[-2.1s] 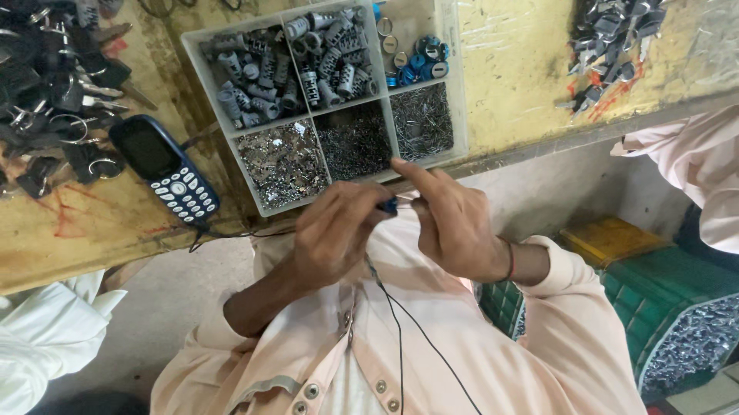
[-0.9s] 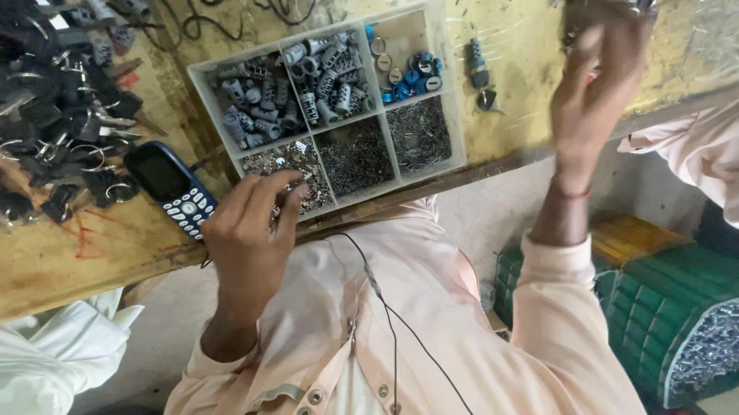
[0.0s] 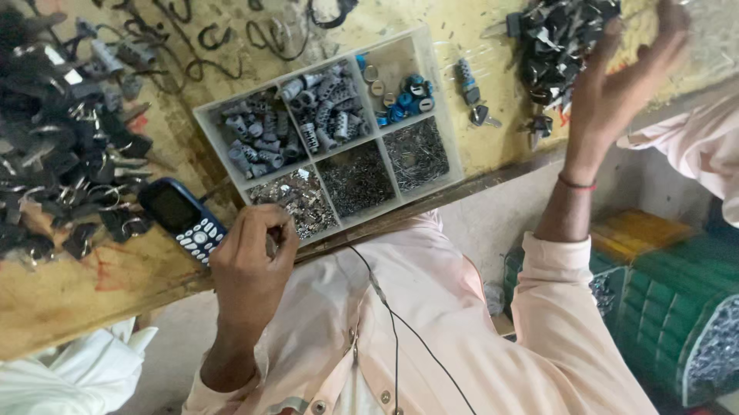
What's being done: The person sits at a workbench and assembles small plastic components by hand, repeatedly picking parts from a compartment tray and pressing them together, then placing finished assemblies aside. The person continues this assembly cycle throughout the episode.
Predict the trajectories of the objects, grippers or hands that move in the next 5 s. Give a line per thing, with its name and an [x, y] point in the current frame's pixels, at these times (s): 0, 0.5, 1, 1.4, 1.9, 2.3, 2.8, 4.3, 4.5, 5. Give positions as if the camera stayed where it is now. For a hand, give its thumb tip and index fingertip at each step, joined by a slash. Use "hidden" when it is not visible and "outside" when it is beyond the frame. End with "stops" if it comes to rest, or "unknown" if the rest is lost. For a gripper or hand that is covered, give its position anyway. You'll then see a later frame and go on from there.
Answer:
small metal shutter plate: hidden [350, 211] [390, 191] [388, 196] [385, 201] [390, 204] [384, 197] [379, 188] [387, 191] [389, 194]
pile of black-headed keys: [562, 48] [546, 56] stops
left hand: [291, 222]/[282, 214] [347, 213]/[345, 203] [380, 200]/[379, 180] [379, 206]/[380, 184] [375, 209]/[377, 190] [375, 214]/[375, 191] [376, 204]/[378, 192] [375, 192]/[376, 182] [382, 194]/[380, 189] [379, 198]/[389, 192]
right hand: [622, 17]/outside [381, 195]/[384, 183] [404, 189]/[394, 188] [398, 192]/[391, 192] [396, 195]/[387, 196] [398, 197]/[398, 185] [399, 193]/[398, 178] [441, 151]/[443, 147] [413, 179]/[425, 168] [397, 201]/[401, 189]

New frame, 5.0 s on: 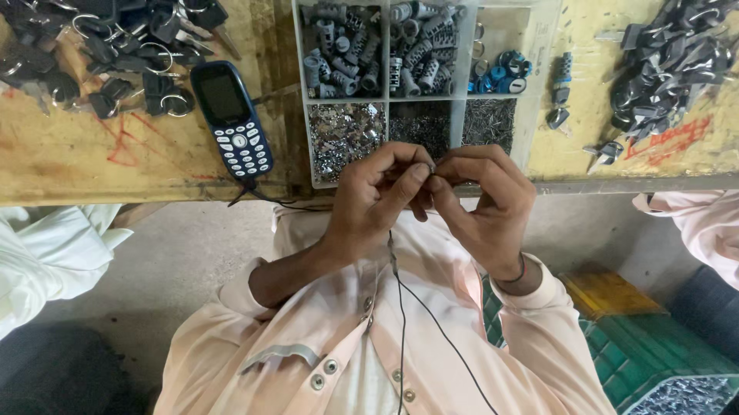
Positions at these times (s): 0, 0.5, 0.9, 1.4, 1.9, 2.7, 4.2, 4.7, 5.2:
small metal shutter plate: [430, 169] [426, 170] [422, 177] [428, 178] [426, 183] [424, 181] [429, 197] [425, 176] [426, 169]
left hand: [421, 169]/[429, 167] [419, 172]/[419, 168] [416, 178]/[413, 167] [420, 180]/[422, 175] [415, 184]/[421, 179] [415, 186]/[417, 178] [422, 200]/[429, 195] [417, 176]/[421, 175] [416, 171]/[424, 167]
right hand: [434, 179]/[444, 168] [440, 178]/[445, 166] [435, 175]/[444, 166] [439, 182]/[444, 171] [435, 190]/[443, 177] [429, 186]/[445, 174] [442, 201]/[442, 182] [453, 71]/[445, 64] [455, 110]/[454, 91]

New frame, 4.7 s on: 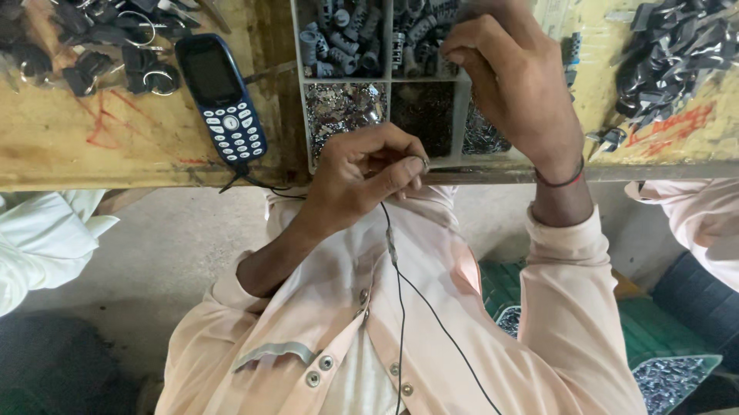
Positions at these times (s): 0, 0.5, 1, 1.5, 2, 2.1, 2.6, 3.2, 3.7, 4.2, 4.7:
grey lock cylinder with blue cap: [574, 50] [574, 50] [574, 50] [574, 50] [574, 50] [574, 50] [574, 50] [574, 50] [576, 112] [417, 118] hidden
black-headed keys on a ring: [564, 94] [564, 94] [564, 94] [564, 94] [564, 94] [564, 94] [564, 94] [564, 94] [600, 112] [426, 149] hidden
grey slotted lock cylinder: hidden [468, 101] [440, 159] [419, 157] [406, 153] [415, 160] [431, 160] [409, 182] [426, 173] hidden hidden
blue lock cap: hidden hidden hidden hidden hidden hidden [443, 157] [419, 183] [439, 177] hidden hidden
left hand: [416, 162]/[420, 161] [415, 157]/[422, 153] [422, 171]/[418, 170] [416, 165]/[404, 167] [408, 162]/[407, 138] [409, 171]/[411, 151] [420, 186]/[423, 172] [418, 190]/[428, 164] [429, 182]/[439, 159] [418, 180]/[420, 160] [361, 161]/[352, 144]
right hand: [455, 52]/[447, 44] [456, 94]/[456, 72] [452, 148]/[438, 135] [443, 167]/[431, 141] [463, 121]/[454, 109] [491, 49]/[490, 40] [459, 156]/[456, 143] [423, 187]/[434, 141] [598, 114]/[604, 106] [442, 181]/[453, 158] [464, 98]/[503, 49]

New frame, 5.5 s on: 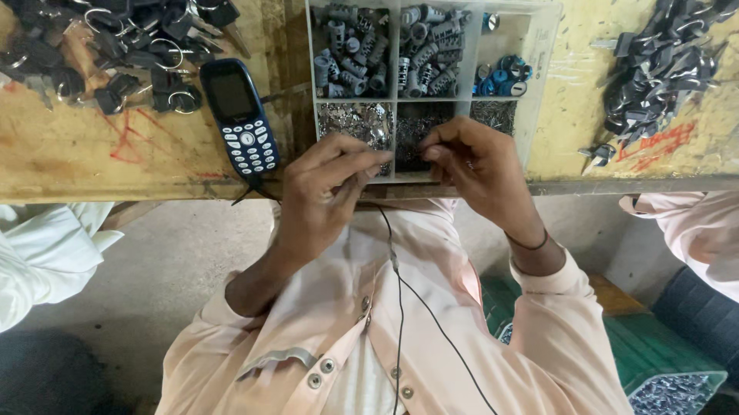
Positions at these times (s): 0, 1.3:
left hand: [369, 170]/[385, 153] [413, 173]/[416, 162]
right hand: [433, 150]/[431, 144] [474, 157]/[484, 147]

